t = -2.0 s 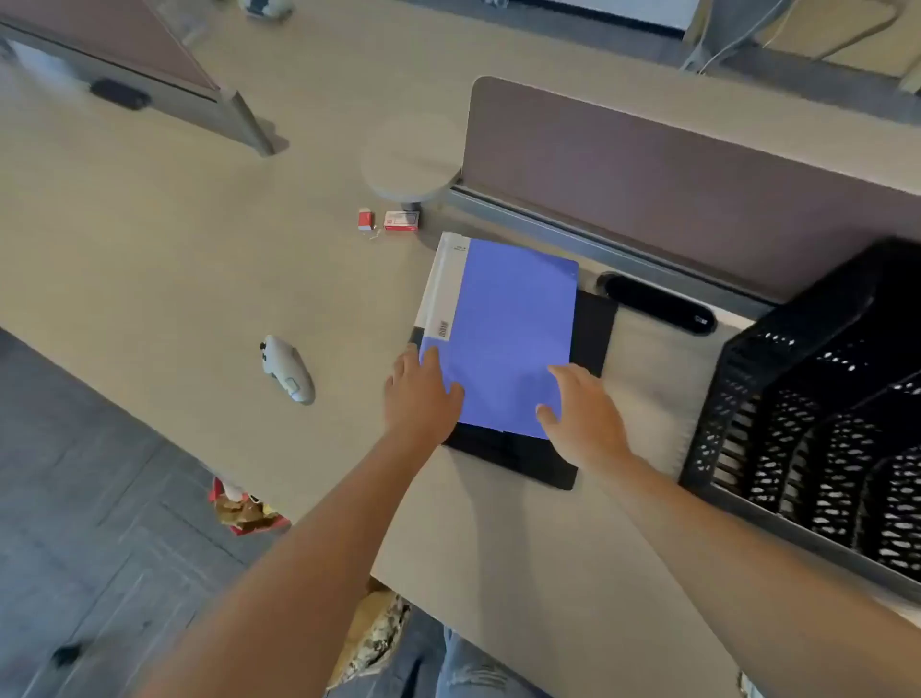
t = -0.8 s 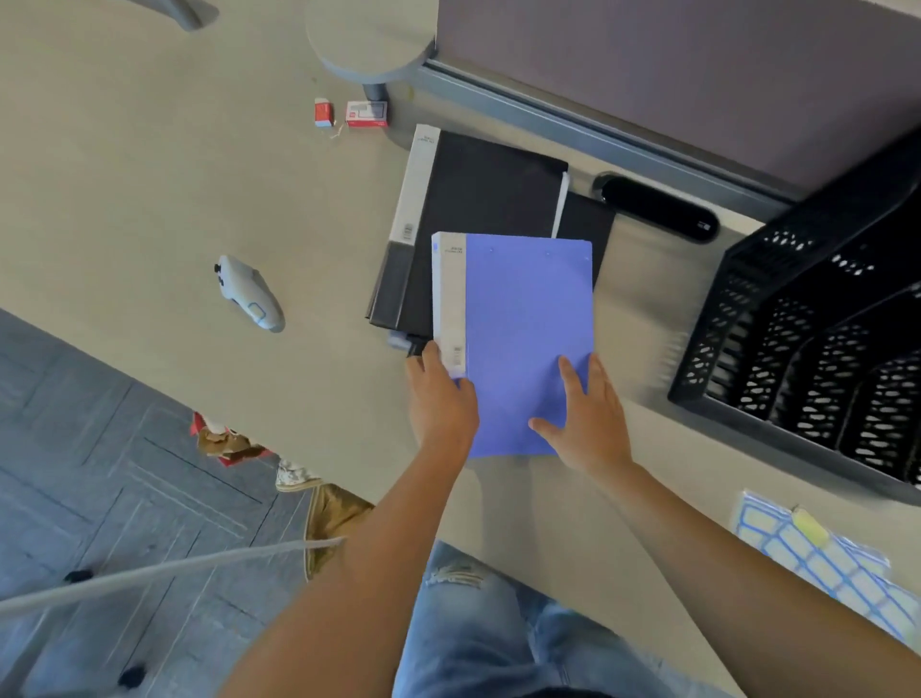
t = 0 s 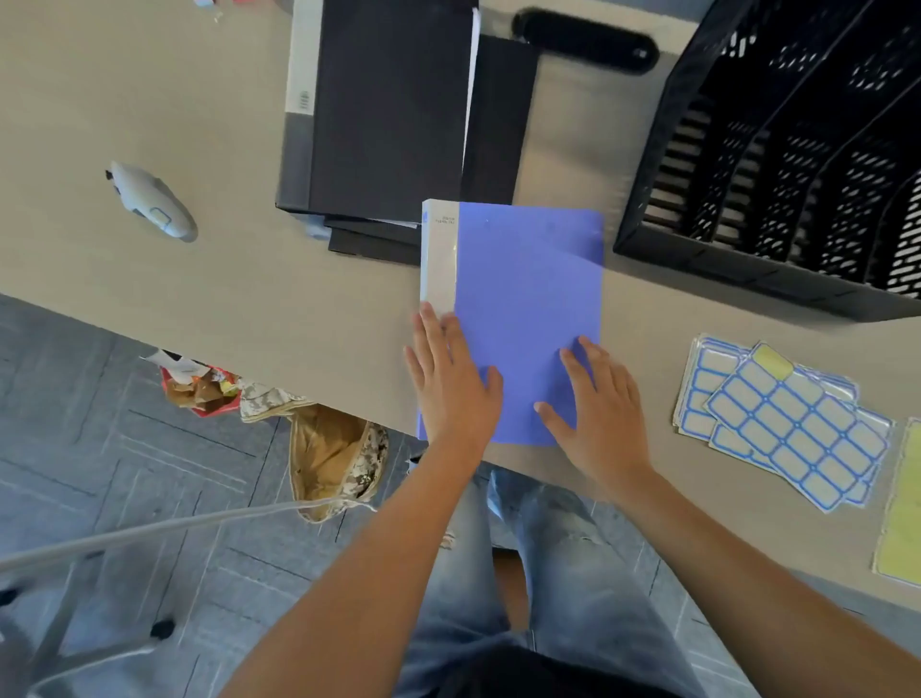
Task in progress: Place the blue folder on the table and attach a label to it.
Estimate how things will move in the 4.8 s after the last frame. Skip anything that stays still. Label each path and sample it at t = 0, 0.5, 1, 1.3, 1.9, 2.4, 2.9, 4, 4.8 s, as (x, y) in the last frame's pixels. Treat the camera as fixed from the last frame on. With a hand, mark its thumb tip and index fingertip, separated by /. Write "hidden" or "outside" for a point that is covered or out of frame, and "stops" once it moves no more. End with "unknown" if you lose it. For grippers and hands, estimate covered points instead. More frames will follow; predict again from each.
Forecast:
blue folder: (511, 319) (510, 322) (515, 364) (543, 409) stops
sheet of blue-bordered labels: (796, 427) (796, 427) (796, 427) (796, 427) (796, 427) (796, 424) (793, 420) (732, 512) (695, 531)
white label with blue border: (803, 387) (803, 387) (803, 387) (803, 387) (803, 387) (803, 387) (813, 391) (728, 481) (696, 505)
white label with blue border: (835, 413) (835, 413) (835, 413) (835, 413) (835, 413) (835, 413) (838, 419) (762, 487) (707, 503)
left hand: (487, 365)/(445, 317) (493, 359)/(468, 315) (501, 408)/(481, 355) (534, 446)/(519, 397) (717, 460)/(701, 415) (769, 404)/(763, 363) (797, 390)/(828, 361) (701, 520)/(709, 521) (657, 537)/(685, 556)
right hand: (544, 397)/(571, 350) (546, 352)/(574, 311) (544, 409)/(573, 366) (572, 460)/(606, 418) (751, 464)/(786, 437) (770, 473)/(787, 438) (765, 470)/(792, 437) (712, 533)/(740, 511) (684, 548)/(694, 545)

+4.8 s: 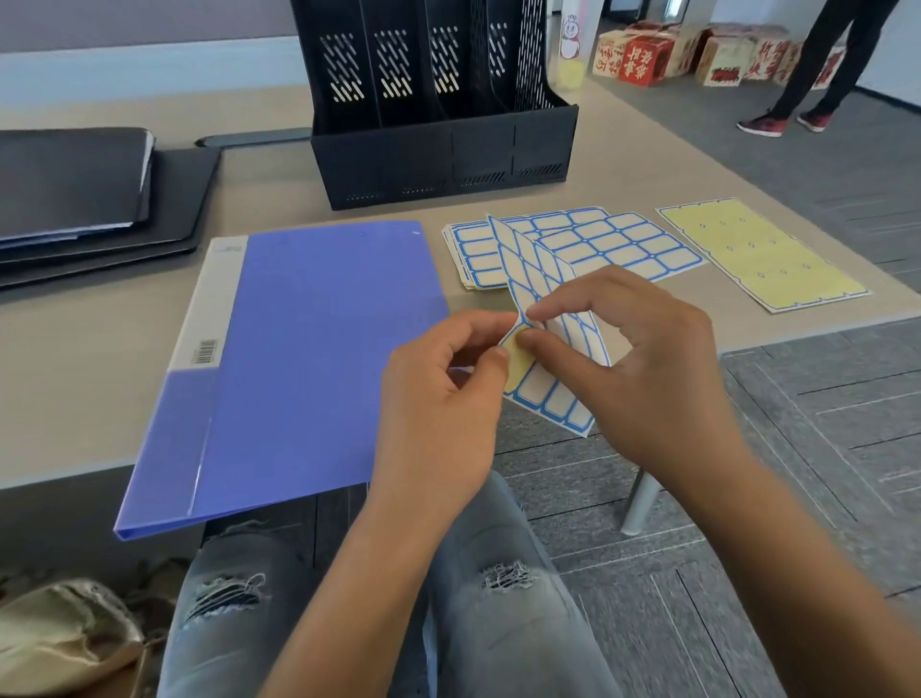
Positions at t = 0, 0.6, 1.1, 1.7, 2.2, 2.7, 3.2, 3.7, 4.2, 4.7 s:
blue folder: (305, 353) (305, 353) (305, 353) (305, 353) (305, 353) (305, 353) (305, 353) (325, 357) (322, 414) (343, 415)
sheet of blue-bordered labels: (547, 331) (535, 322) (551, 326) (636, 277) (605, 285) stops
white label with blue border: (522, 302) (525, 293) (535, 293) (653, 240) (616, 262) (480, 275) (409, 298) (386, 293) (392, 313) (403, 279)
white label with blue border: (512, 266) (508, 260) (524, 262) (662, 216) (637, 241) (615, 263) stops
left hand: (496, 347)/(531, 323) (497, 340)/(527, 307) (528, 323)/(533, 312) (566, 237)/(581, 224) (591, 247)/(611, 226) (481, 281)/(488, 267) (371, 322)/(347, 283) (374, 392)/(329, 339) (350, 425)/(313, 397) (320, 272)/(318, 260)
right hand: (532, 330)/(540, 319) (545, 308)/(543, 312) (553, 302)/(553, 309) (684, 233)/(679, 242) (650, 256)/(642, 265) (509, 274)/(485, 270) (418, 287)/(423, 302) (388, 280)/(394, 290) (394, 309)/(401, 318) (410, 277)/(420, 285)

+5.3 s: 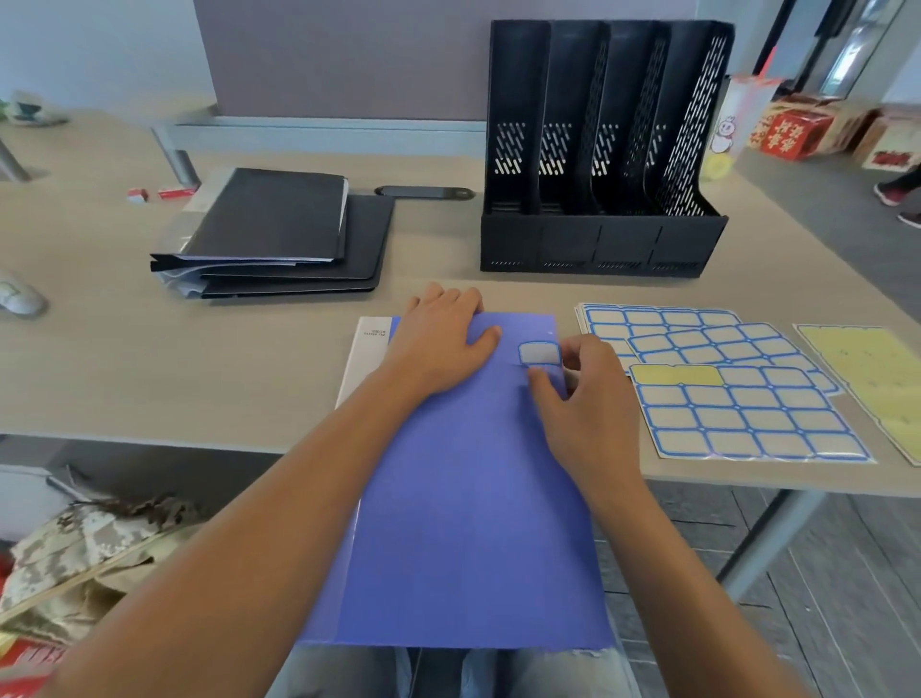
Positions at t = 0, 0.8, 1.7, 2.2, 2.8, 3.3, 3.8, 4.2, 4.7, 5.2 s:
blue folder: (458, 453) (469, 236) (490, 216) (483, 216) (484, 213) (484, 217) (483, 220) stops
white label with blue border: (540, 353) (623, 3) (658, 36) (647, 45) (643, 52) stops
left hand: (492, 328)/(475, 322) outside (557, 30)/outside (557, 34)/outside (623, 27)/outside (609, 26)/outside (607, 20)/outside (600, 28)/outside (599, 28)/outside (603, 17)/outside
right hand: (537, 369)/(554, 356) (602, 51)/(637, 12) (693, 32)/(678, 66) (683, 40)/(668, 73) (679, 55)/(667, 83) (684, 50)/(663, 82) (683, 50)/(665, 82) (670, 49)/(662, 81) (668, 43)/(720, 29) (678, 33)/(697, 17)

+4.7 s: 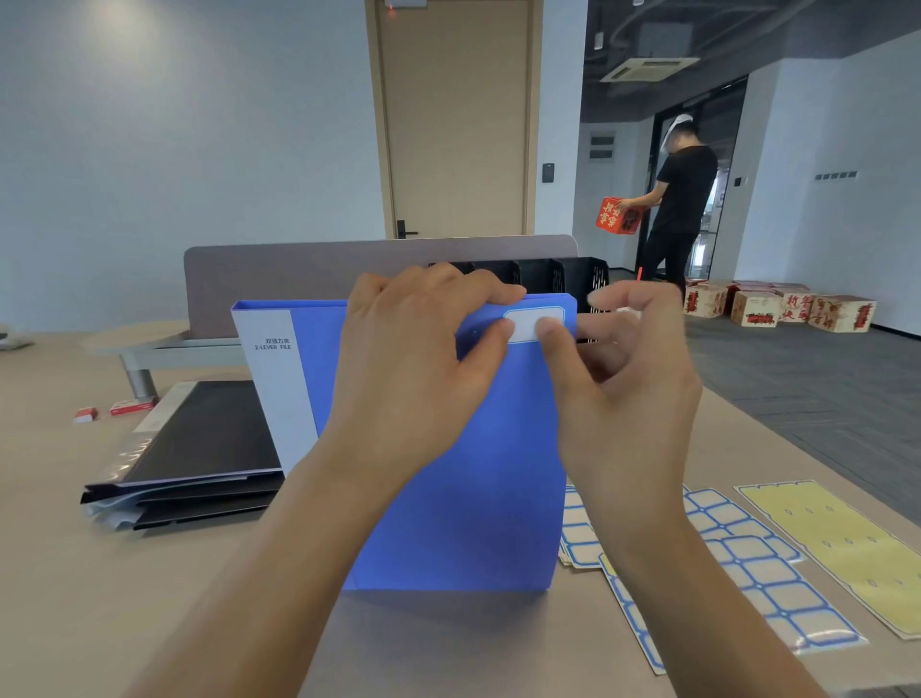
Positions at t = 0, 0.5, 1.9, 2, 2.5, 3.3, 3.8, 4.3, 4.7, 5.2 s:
blue folder: (427, 455) (429, 454) (426, 451) (426, 454) (418, 446) (515, 361) (532, 278) (463, 290) (438, 289) (438, 321)
white label with blue border: (532, 324) (533, 322) (521, 318) (519, 318) (513, 317) (607, 211) (579, 160) (475, 199) (426, 202) (428, 261)
left hand: (503, 315)/(520, 288) (504, 309)/(511, 290) (472, 329)/(454, 258) (430, 343)/(386, 251) (349, 439)/(271, 381) (443, 365)/(398, 321) (453, 419)/(444, 390) (444, 439)/(430, 396) (445, 445)/(425, 390) (450, 454)/(426, 394)
right hand: (554, 318)/(586, 311) (559, 310)/(570, 299) (525, 408)/(525, 396) (527, 409)/(525, 402) (512, 426)/(516, 426) (593, 406)/(585, 406) (570, 317)/(565, 321) (487, 311)/(488, 311) (446, 315)/(451, 311) (441, 362)/(447, 349)

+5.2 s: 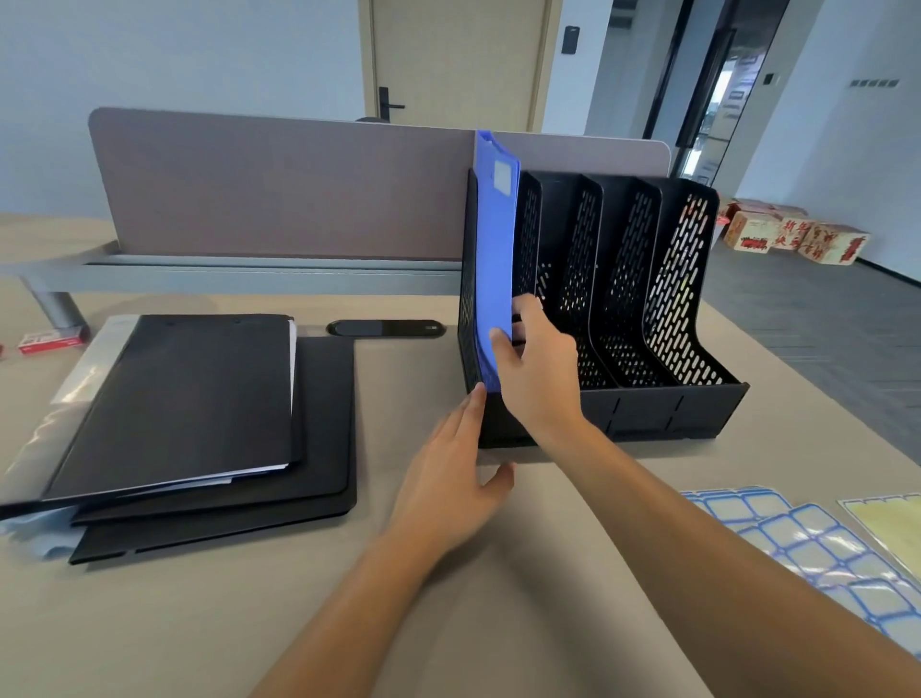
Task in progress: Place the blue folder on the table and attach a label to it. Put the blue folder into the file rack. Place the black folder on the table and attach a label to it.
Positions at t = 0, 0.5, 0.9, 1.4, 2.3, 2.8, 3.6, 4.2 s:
black folder with gray spine: (170, 399) (170, 399) (170, 399) (170, 399) (179, 403) (207, 478) (449, 696) (521, 697)
left hand: (509, 457)/(477, 374) (507, 458)/(477, 377) (508, 460)/(478, 378) (469, 460)/(457, 424) (165, 546)/(152, 481) (187, 654)/(170, 593) outside outside
right hand: (497, 329)/(504, 309) (484, 332)/(493, 311) (477, 335)/(495, 292) (491, 374)/(506, 339) (242, 510)/(260, 446) (290, 639)/(305, 554) outside outside

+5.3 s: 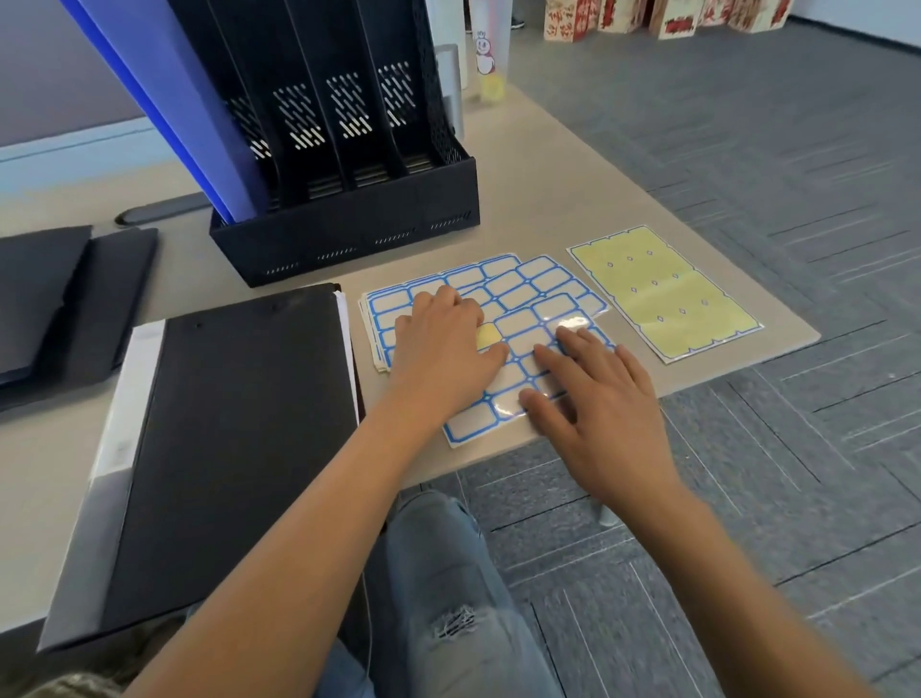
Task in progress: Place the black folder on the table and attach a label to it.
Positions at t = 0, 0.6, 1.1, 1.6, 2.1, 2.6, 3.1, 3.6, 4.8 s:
sheet of blue-bordered labels: (521, 371) (515, 361) (504, 349) (481, 371) (476, 377) (476, 378) (508, 375) (511, 360) (509, 376)
white label with blue border: (518, 322) (507, 315) (476, 310) (452, 318) (446, 321) (453, 325) (533, 331) (554, 320) (325, 382)
left hand: (506, 337)/(480, 320) (473, 324)/(483, 317) (450, 343)/(454, 328) (429, 377)/(453, 346) (421, 379)/(444, 345) (430, 370)/(436, 353) (457, 337)/(474, 321) (477, 305)/(486, 285) (307, 400)/(322, 379)
right hand: (531, 390)/(541, 354) (543, 391)/(537, 350) (482, 349)/(494, 316) (456, 352)/(462, 333) (460, 342)/(457, 333) (466, 345)/(469, 350) (551, 330)/(549, 336) (576, 324)/(570, 330) (366, 366)/(370, 360)

